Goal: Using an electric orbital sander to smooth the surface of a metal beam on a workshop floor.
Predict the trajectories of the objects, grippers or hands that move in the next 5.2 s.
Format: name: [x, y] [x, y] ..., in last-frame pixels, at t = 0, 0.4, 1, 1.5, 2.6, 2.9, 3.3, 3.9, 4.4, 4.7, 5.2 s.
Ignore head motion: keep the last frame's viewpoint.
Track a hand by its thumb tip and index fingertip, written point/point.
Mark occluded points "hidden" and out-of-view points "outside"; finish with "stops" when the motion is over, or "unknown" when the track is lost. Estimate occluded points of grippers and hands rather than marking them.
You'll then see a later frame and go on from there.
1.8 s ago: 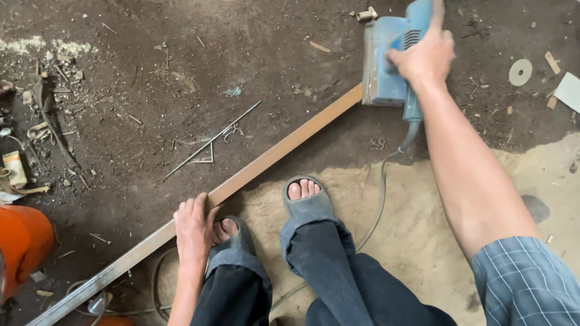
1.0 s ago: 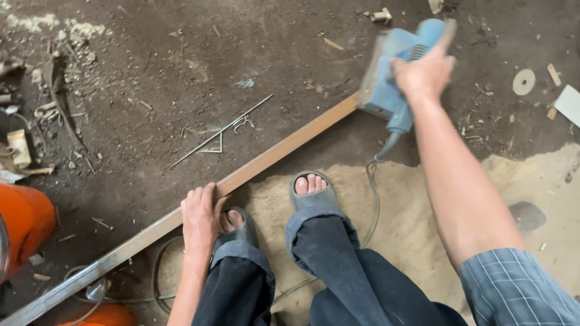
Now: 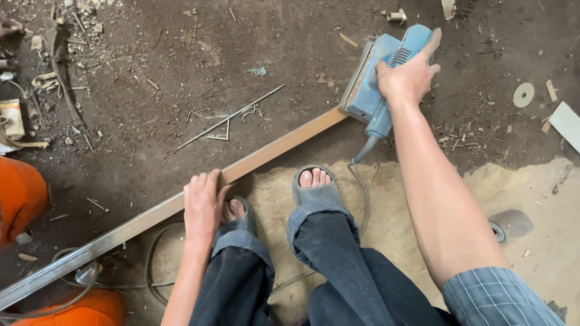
blue electric orbital sander: [384, 76] [364, 83] [298, 95] [325, 92] [398, 87] [390, 78] [372, 82] [368, 82] [374, 80] stops
right hand: [383, 64]/[444, 31] [363, 72]/[424, 38] [289, 100]/[326, 38] [324, 111]/[344, 54] [389, 104]/[403, 92] [379, 90]/[394, 84] [356, 102]/[376, 94] [353, 102]/[375, 94] [357, 99]/[387, 85] [358, 97]/[391, 79] [360, 97]/[389, 81]

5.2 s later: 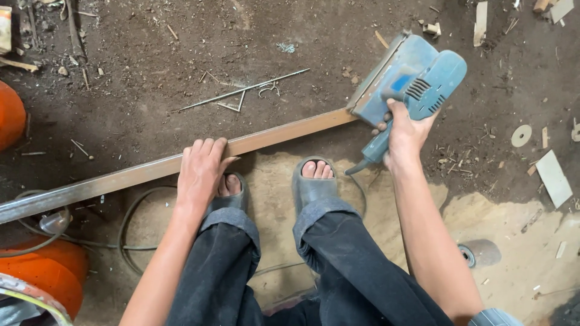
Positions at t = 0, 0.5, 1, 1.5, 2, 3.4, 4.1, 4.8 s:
blue electric orbital sander: [410, 87] [408, 85] [402, 87] [390, 92] [380, 95] [349, 92] [356, 92] [409, 82]
right hand: [390, 102]/[422, 93] [389, 97]/[419, 89] [381, 103]/[421, 94] [369, 106]/[407, 96] [359, 110]/[397, 98] [339, 125]/[365, 104] [348, 130]/[369, 110] [392, 113]/[427, 93]

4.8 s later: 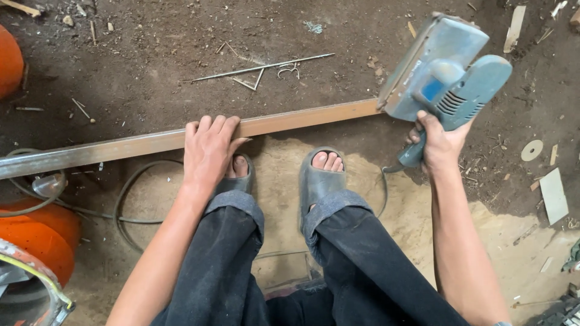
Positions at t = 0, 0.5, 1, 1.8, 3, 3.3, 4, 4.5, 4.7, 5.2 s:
blue electric orbital sander: [442, 81] [389, 88] [399, 81] [399, 92] [348, 105] [374, 105] [340, 107] [345, 108] [354, 106] [374, 103]
right hand: [420, 112]/[458, 96] [376, 125]/[404, 106] [389, 117]/[417, 95] [384, 122]/[411, 101] [347, 149]/[367, 141] [353, 154]/[359, 157] [353, 160]/[361, 166] [358, 157]/[363, 169] [363, 156]/[367, 168] [382, 150]/[385, 163]

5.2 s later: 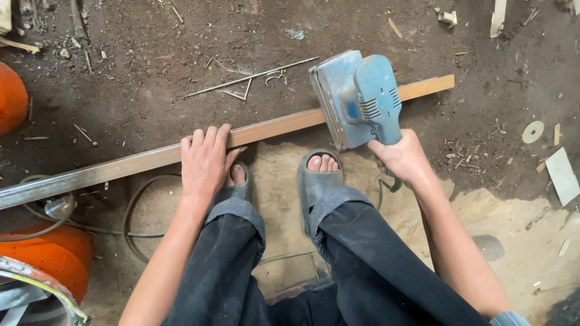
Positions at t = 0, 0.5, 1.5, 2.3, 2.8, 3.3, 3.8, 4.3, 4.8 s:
blue electric orbital sander: [360, 100] [372, 95] [402, 92] [455, 77] [492, 67] [484, 66] [486, 65] [484, 61] [496, 56]
left hand: [241, 152]/[228, 127] [240, 151]/[227, 124] [242, 150]/[227, 125] [246, 151]/[228, 126] [245, 152]/[227, 126] [240, 152]/[227, 126] [239, 152]/[227, 127] [233, 154]/[226, 128] [228, 154]/[219, 127]
right hand: [373, 144]/[377, 156] [382, 140]/[385, 150] [406, 136]/[407, 148] [451, 117]/[457, 129] [485, 104]/[483, 110] [487, 102]/[488, 113] [491, 102]/[498, 112] [491, 95]/[497, 104] [493, 93]/[487, 99]

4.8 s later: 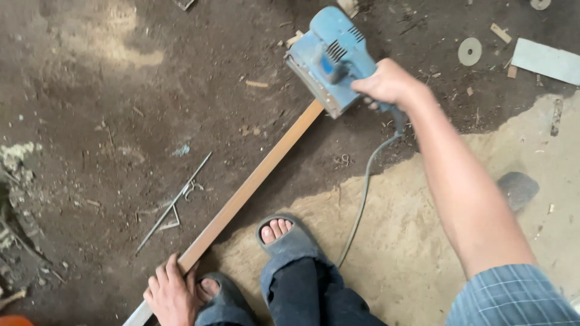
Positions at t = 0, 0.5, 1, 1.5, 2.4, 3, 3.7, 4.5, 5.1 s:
blue electric orbital sander: [332, 62] [335, 65] [336, 78] [352, 85] [344, 89] [346, 81] [347, 86] [338, 90] [348, 85]
right hand: [356, 89]/[357, 95] [331, 104]/[334, 107] [327, 92]/[316, 123] [342, 96]/[326, 129] [342, 106]/[333, 140] [340, 95]/[328, 130] [344, 101]/[334, 137] [337, 106]/[337, 139] [347, 104]/[341, 138]

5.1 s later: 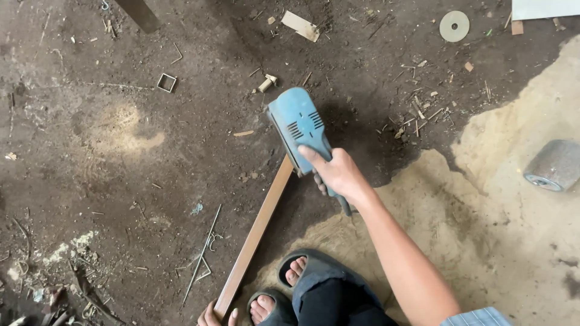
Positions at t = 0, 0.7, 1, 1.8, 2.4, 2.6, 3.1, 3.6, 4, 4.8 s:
blue electric orbital sander: [300, 129] [283, 123] [277, 139] [255, 190] [303, 124] [305, 122] [289, 167] [318, 174] [333, 186] [343, 183]
long rusty metal beam: [227, 293] [227, 296] [228, 295] [228, 295] [229, 295] [229, 295] [229, 294] [233, 293] [234, 296] [237, 300]
left hand: [236, 308]/[214, 302] [228, 312]/[212, 305] [230, 311]/[212, 305] [232, 311]/[213, 304] [233, 311]/[214, 304] [233, 311]/[214, 304] [233, 310]/[214, 303] [235, 313]/[219, 305] [238, 316]/[221, 310] [243, 321]/[226, 316]
right hand: [300, 149]/[312, 176] [289, 155]/[295, 165] [285, 177]/[293, 184] [279, 223]/[295, 216] [327, 156]/[335, 165] [328, 155]/[339, 163] [317, 199]/[330, 201] [349, 209]/[365, 207] [368, 219]/[385, 215] [381, 216]/[401, 211]

